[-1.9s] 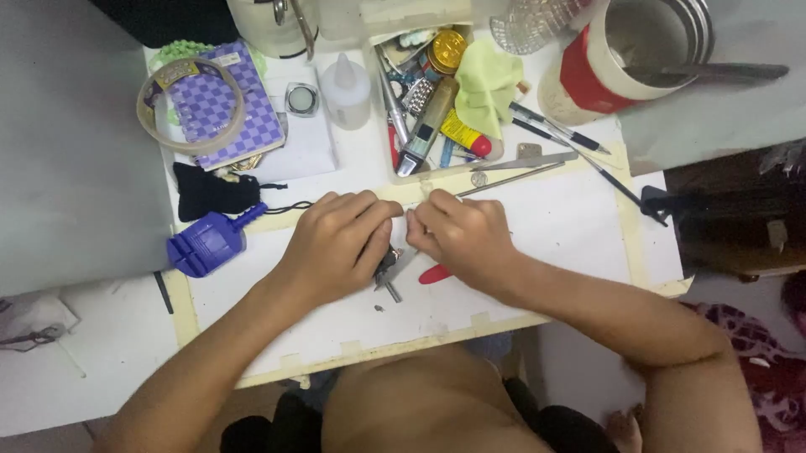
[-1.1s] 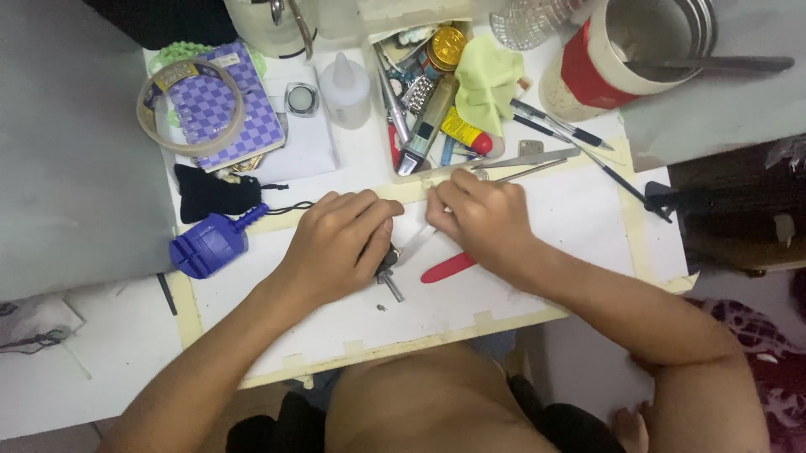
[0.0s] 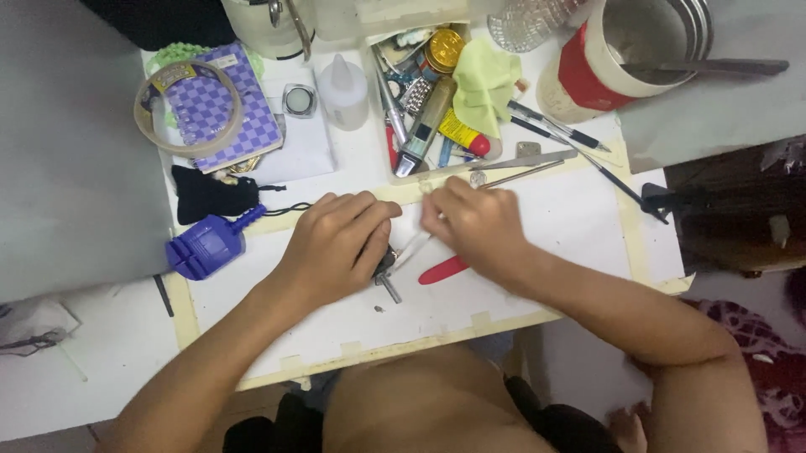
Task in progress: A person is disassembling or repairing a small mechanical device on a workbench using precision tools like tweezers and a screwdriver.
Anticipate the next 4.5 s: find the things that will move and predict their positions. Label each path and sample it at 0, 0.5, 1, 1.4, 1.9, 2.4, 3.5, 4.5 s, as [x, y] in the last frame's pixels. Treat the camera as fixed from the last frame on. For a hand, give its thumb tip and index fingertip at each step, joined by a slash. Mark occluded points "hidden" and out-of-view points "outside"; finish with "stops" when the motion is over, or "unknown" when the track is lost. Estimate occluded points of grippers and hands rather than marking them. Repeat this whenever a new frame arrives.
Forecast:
flat metal needle file: [417, 243] [404, 259] [418, 241] [409, 253] [411, 249] [423, 239] [417, 244] [424, 238]
right hand: [427, 198]/[439, 214] [414, 208]/[429, 224] [432, 194]/[446, 211] [420, 206]/[434, 218] [421, 205]/[435, 219] [433, 192]/[446, 208] [428, 197]/[443, 214] [439, 192]/[454, 208]

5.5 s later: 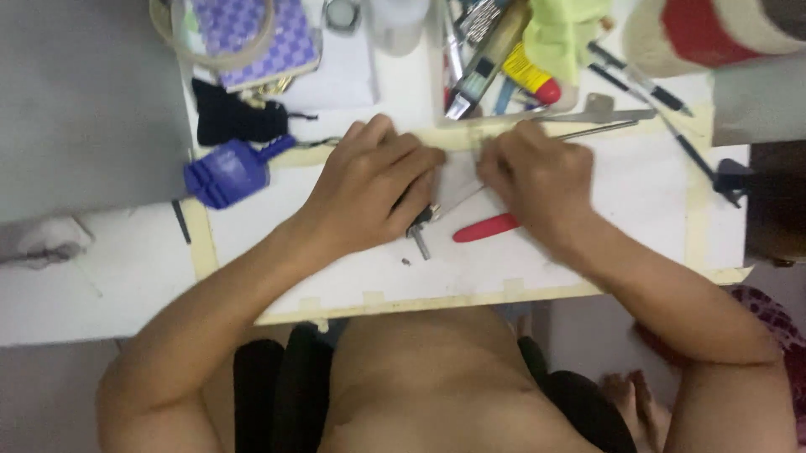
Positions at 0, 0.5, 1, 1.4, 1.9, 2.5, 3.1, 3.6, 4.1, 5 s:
flat metal needle file: [469, 191] [451, 209] [463, 195] [467, 192] [437, 220] [458, 197] [462, 201] [435, 234] [463, 200] [451, 215]
left hand: [437, 172]/[438, 167] [432, 163]/[433, 168] [430, 161]/[438, 162] [431, 164]/[437, 163] [433, 164]/[428, 169] [428, 167]/[428, 171] [429, 170]/[466, 149] [414, 173]/[462, 154] [417, 169]/[461, 141] [413, 171]/[461, 141]
right hand: [485, 147]/[503, 161] [483, 157]/[497, 186] [495, 151]/[496, 180] [496, 137]/[514, 172] [460, 164]/[478, 185] [486, 149]/[499, 180] [484, 148]/[497, 175] [454, 175]/[471, 196] [488, 146]/[498, 179] [493, 165]/[493, 197]

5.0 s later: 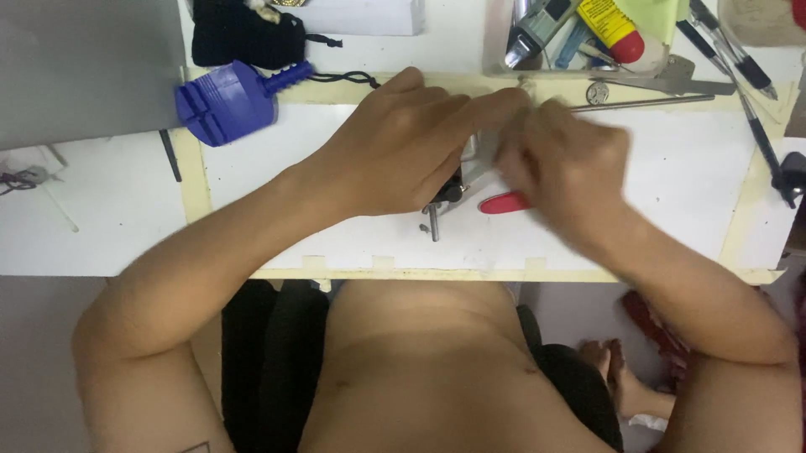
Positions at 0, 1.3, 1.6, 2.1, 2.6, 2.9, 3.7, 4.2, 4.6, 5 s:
flat metal needle file: [480, 185] [463, 203] [454, 212] [495, 183] [487, 199] [487, 198] [485, 195] [475, 205] [480, 202] [485, 200]
left hand: [447, 132]/[514, 100] [451, 131]/[516, 107] [448, 132]/[513, 108] [451, 128]/[521, 109] [451, 132]/[524, 118] [458, 132]/[524, 123] [454, 141]/[528, 117] [458, 141]/[529, 121] [479, 136]/[530, 113] [655, 84]/[615, 44]
right hand: [537, 132]/[533, 170] [498, 142]/[500, 169] [502, 154]/[512, 186] [529, 117]/[552, 156] [516, 132]/[542, 169] [519, 132]/[539, 163] [524, 124]/[533, 161] [500, 133]/[515, 152] [514, 125]/[527, 150] [520, 126]/[519, 155]

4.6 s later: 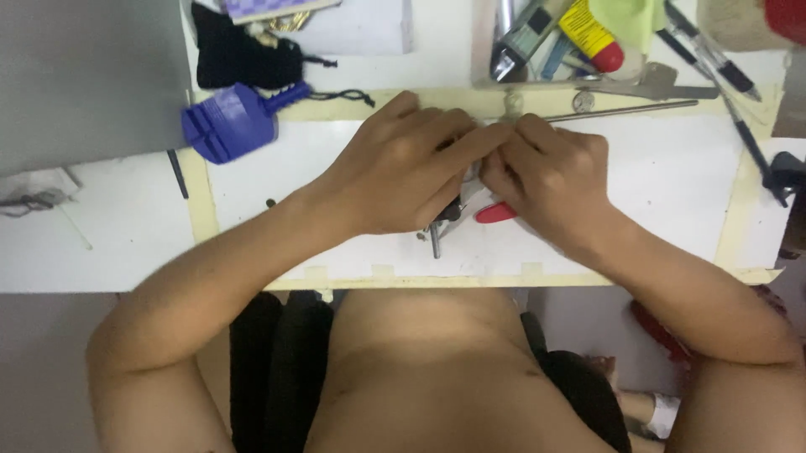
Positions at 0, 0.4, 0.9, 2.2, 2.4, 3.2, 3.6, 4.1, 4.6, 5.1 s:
flat metal needle file: [469, 211] [474, 209] [479, 213] [463, 212] [481, 194] [453, 219] [459, 214] [475, 199] [463, 209] [477, 197]
left hand: [461, 149]/[506, 126] [606, 98]/[568, 63] outside [477, 135]/[480, 134] [470, 133]/[484, 127] [468, 131]/[484, 130] [468, 129]/[482, 129] [467, 128]/[483, 127] [466, 132]/[473, 136] [464, 138]/[459, 142]
right hand: [496, 137]/[511, 160] [503, 137]/[504, 165] [492, 150]/[515, 176] [484, 159]/[499, 165] [496, 142]/[514, 151] [476, 156]/[495, 173] [478, 156]/[494, 171] [497, 136]/[516, 146] [479, 154]/[494, 164] [495, 137]/[518, 150]

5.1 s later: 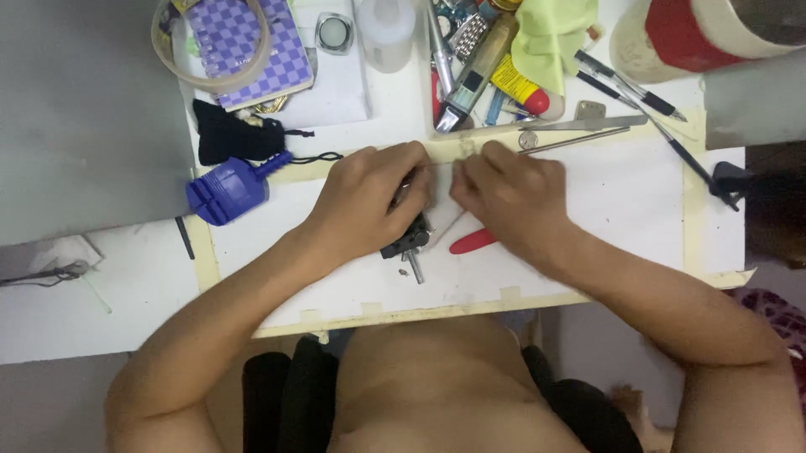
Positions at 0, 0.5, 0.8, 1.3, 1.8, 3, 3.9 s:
flat metal needle file: [450, 224] [442, 226] [439, 235] [451, 216] [450, 221] [430, 242] [439, 230]
right hand: [458, 170]/[480, 179] [451, 172]/[472, 186] [447, 183]/[469, 195] [467, 159]/[486, 187] [463, 166]/[477, 188] [451, 179]/[474, 213] [454, 171]/[479, 201]

